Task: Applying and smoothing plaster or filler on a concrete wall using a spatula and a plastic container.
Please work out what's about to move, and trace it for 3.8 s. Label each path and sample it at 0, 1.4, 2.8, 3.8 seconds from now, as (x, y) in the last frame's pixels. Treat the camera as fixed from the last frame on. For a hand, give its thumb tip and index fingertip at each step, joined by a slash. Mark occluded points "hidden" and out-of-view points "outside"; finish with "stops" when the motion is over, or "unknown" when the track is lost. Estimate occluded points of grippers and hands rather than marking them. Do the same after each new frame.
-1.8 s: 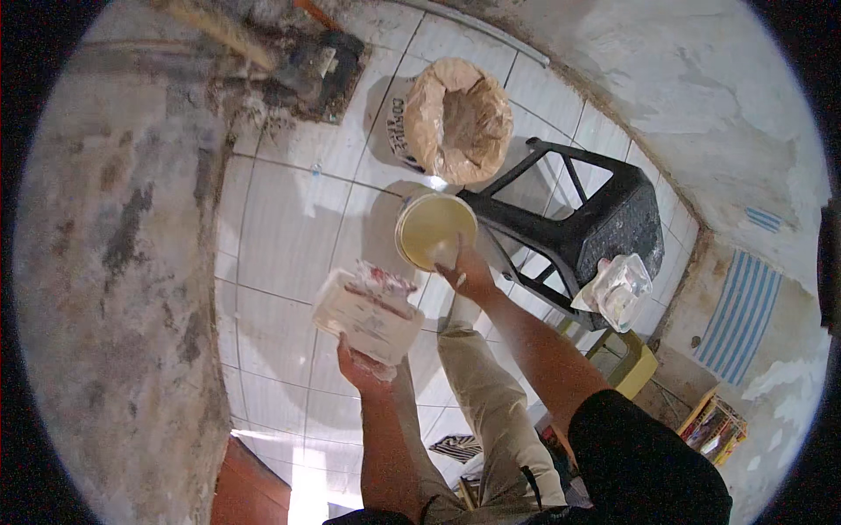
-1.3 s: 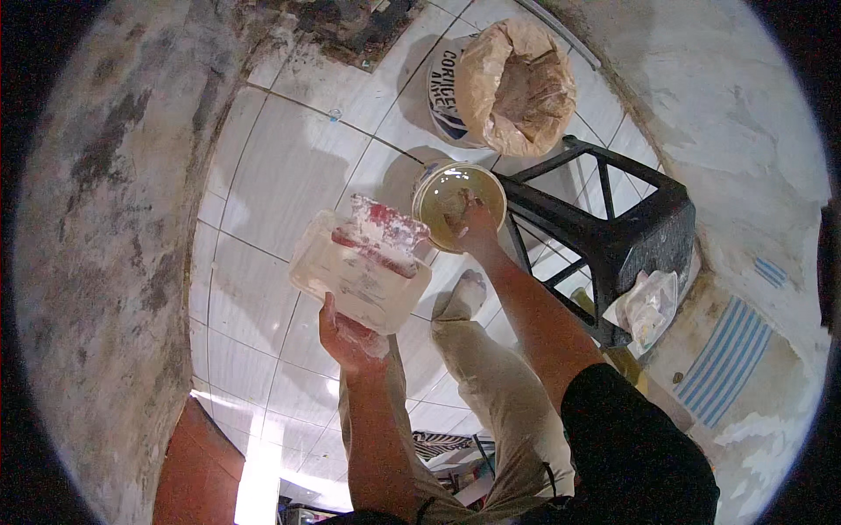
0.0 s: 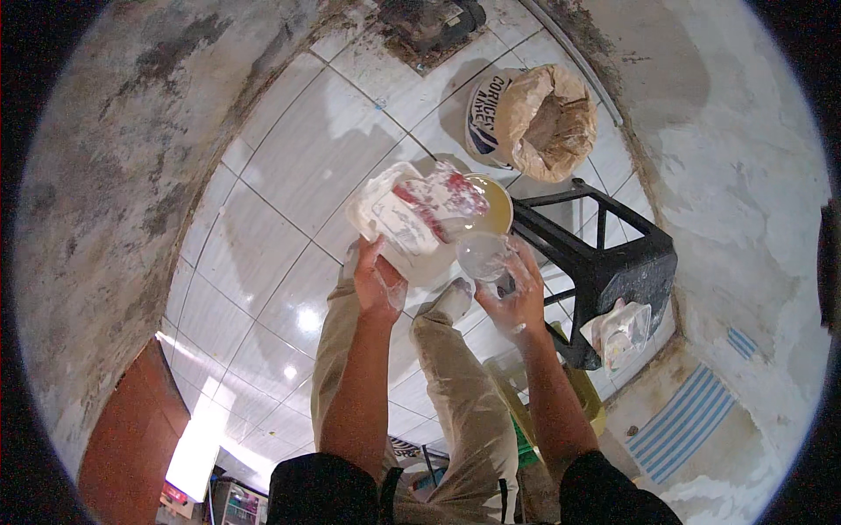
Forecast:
white rectangular plastic mixing tray: (401, 226) (451, 222) (570, 271) (774, 460)
red plaster-covered spatula: (444, 199) (494, 215) (607, 277) hidden
clear plastic water cup: (484, 256) (493, 262) (666, 310) hidden
left hand: (379, 237)/(381, 213) (433, 242)/(429, 212) (559, 274)/(547, 239) unknown
right hand: (480, 286)/(491, 256) (484, 292)/(499, 243) (651, 318)/(669, 309) unknown

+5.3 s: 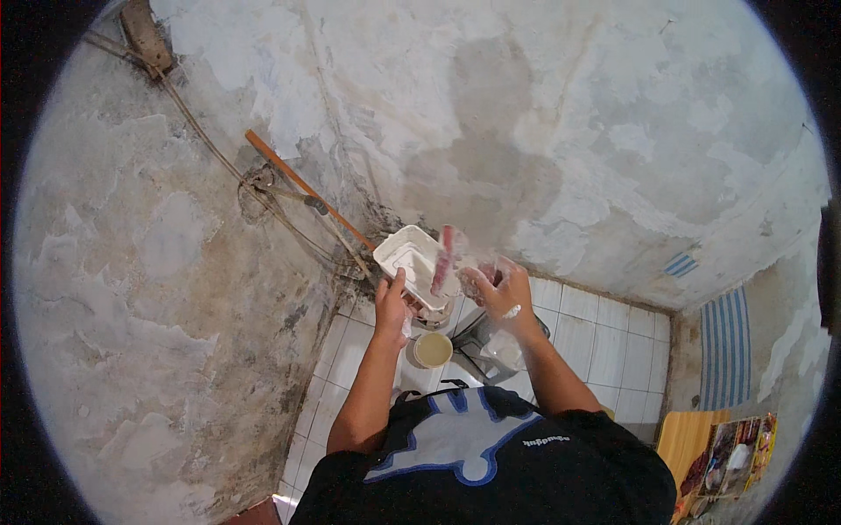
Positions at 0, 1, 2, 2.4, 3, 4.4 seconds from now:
white rectangular plastic mixing tray: (414, 266) (400, 257) (403, 262) (408, 268) (417, 286) (411, 348)
red plaster-covered spatula: (457, 261) (463, 257) (497, 233) (474, 260) (457, 267) (409, 263)
left hand: (401, 270)/(405, 265) (390, 263)/(387, 262) (378, 266)/(384, 261) (376, 266)/(387, 265) (393, 279)/(399, 278) (392, 316)/(396, 322)
right hand: (471, 271)/(478, 272) (480, 270)/(479, 271) (505, 247)/(502, 249) (487, 275)/(488, 272) (468, 284)/(470, 276) (391, 235)/(396, 253)

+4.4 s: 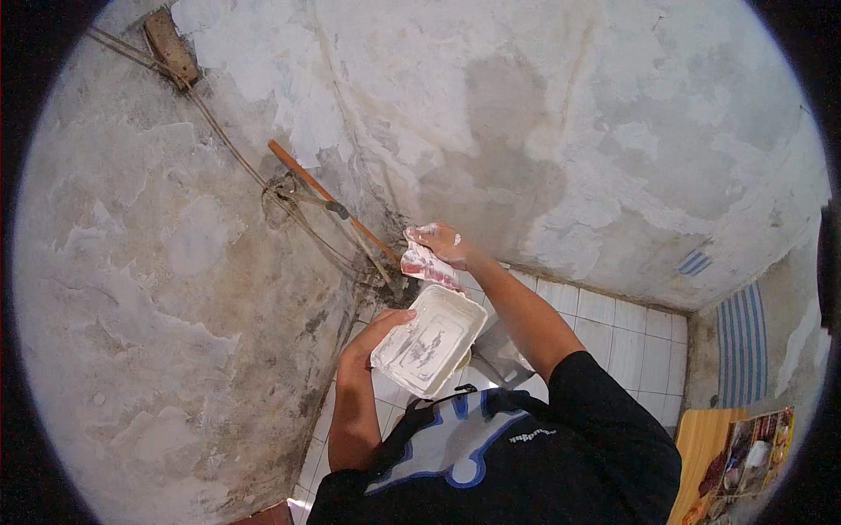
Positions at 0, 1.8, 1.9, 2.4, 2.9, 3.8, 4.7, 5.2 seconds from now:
white rectangular plastic mixing tray: (428, 340) (410, 292) (411, 291) (405, 274) (394, 264) (381, 265) (414, 266) (414, 272)
red plaster-covered spatula: (427, 261) (458, 258) (457, 261) (452, 276) (463, 254) (441, 292) (450, 257) (440, 273)
left hand: (410, 308)/(415, 316) (386, 279)/(402, 280) (387, 275)/(402, 276) (381, 263)/(398, 261) (365, 262)/(378, 259) (357, 268)/(366, 272) (395, 269)/(397, 265) (399, 273)/(399, 276)
right hand: (409, 234)/(415, 252) (477, 224)/(474, 247) (480, 228)/(477, 248) (478, 240)/(471, 261) (489, 235)/(478, 243) (465, 295)/(456, 281) (466, 265)/(473, 254) (460, 278)/(466, 270)

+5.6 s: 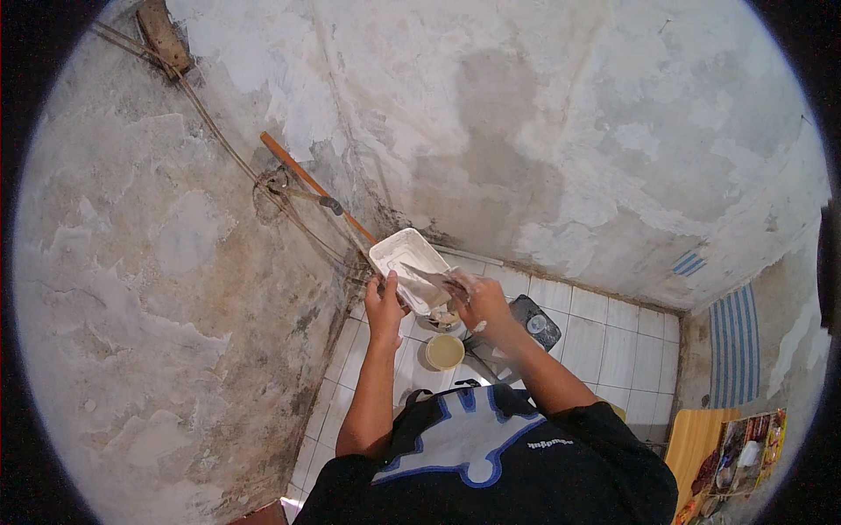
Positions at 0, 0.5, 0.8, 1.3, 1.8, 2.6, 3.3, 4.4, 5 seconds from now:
white rectangular plastic mixing tray: (411, 269) (432, 281) (436, 288) (458, 322) (466, 343) (471, 328) (496, 306) (504, 297) (515, 294)
red plaster-covered spatula: (434, 280) (459, 271) (471, 274) (485, 321) (487, 341) (500, 319) (529, 292) hidden hidden
powder-coated plastic cup with colorful label: hidden hidden hidden (539, 343) (514, 359) (536, 326) (587, 270) (529, 296) (530, 288)
left hand: (390, 273)/(390, 272) (403, 279)/(410, 275) (409, 285)/(420, 277) (437, 321)/(445, 315) (449, 339)/(454, 336) (451, 327)/(453, 316) (472, 305)/(477, 300) (480, 295)/(484, 292) (490, 290)/(493, 288)
right hand: (451, 289)/(451, 278) (467, 256)/(472, 241) (495, 261)/(497, 251) (535, 339)/(535, 342) (510, 379)/(514, 367) (527, 337)/(543, 325) (580, 292)/(596, 266) (541, 311)/(516, 288) (542, 308)/(534, 263)

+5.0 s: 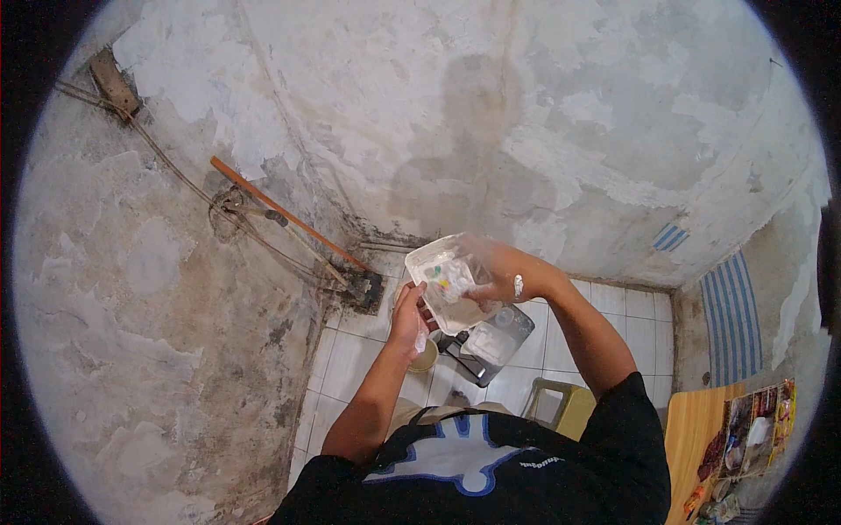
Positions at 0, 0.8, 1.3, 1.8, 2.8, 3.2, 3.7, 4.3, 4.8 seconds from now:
white rectangular plastic mixing tray: (451, 286) (438, 285) (438, 288) (396, 290) (356, 318) (375, 341) (376, 341) (381, 334) (381, 333)
red plaster-covered spatula: hidden hidden hidden (413, 270) (373, 302) (381, 328) (382, 329) (387, 321) (386, 320)
powder-coated plastic cup with colorful label: (453, 277) (439, 264) (441, 276) (442, 260) (432, 307) (420, 307) hidden hidden hidden
left hand: (422, 284)/(428, 282) (409, 286)/(412, 278) (412, 292)/(418, 285) (374, 298)/(381, 290) (340, 324)/(344, 321) (363, 346)/(368, 347) (361, 346)/(367, 345) (366, 338)/(373, 338) unknown
right hand: (468, 298)/(457, 251) (450, 276)/(452, 236) (449, 287)/(452, 241) (450, 282)/(449, 238) (427, 317)/(434, 299) (419, 319)/(416, 302) (417, 328)/(422, 325) (420, 319)/(421, 313) (422, 324)/(426, 327)

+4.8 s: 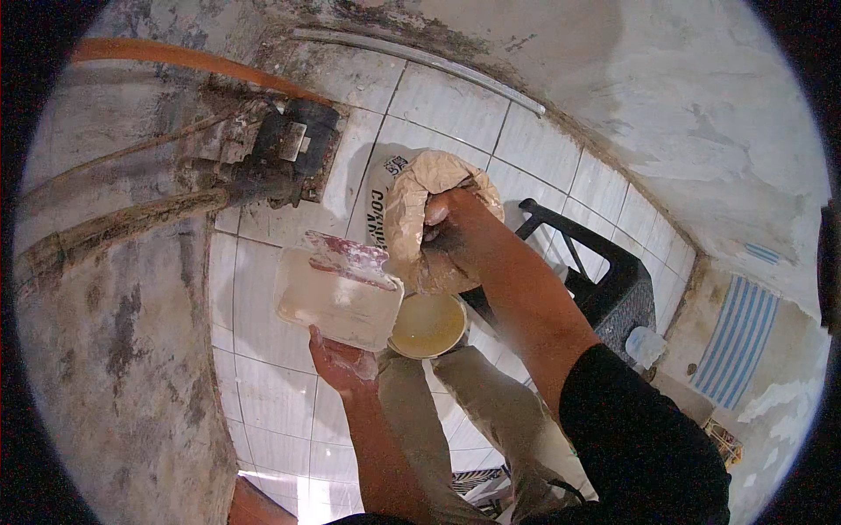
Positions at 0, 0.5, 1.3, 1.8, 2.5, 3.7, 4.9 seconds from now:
white rectangular plastic mixing tray: (342, 301) (339, 296) (346, 285) (345, 282) (342, 282) (357, 269) (366, 320)
red plaster-covered spatula: (354, 259) (350, 253) (360, 241) (359, 240) (354, 239) (383, 229) (384, 280)
right hand: (420, 225)/(425, 227) (422, 232)/(427, 233) (432, 241)/(434, 232) (428, 237)/(429, 225) (418, 232)/(421, 212) (429, 227)/(432, 212) (466, 264)/(471, 233)

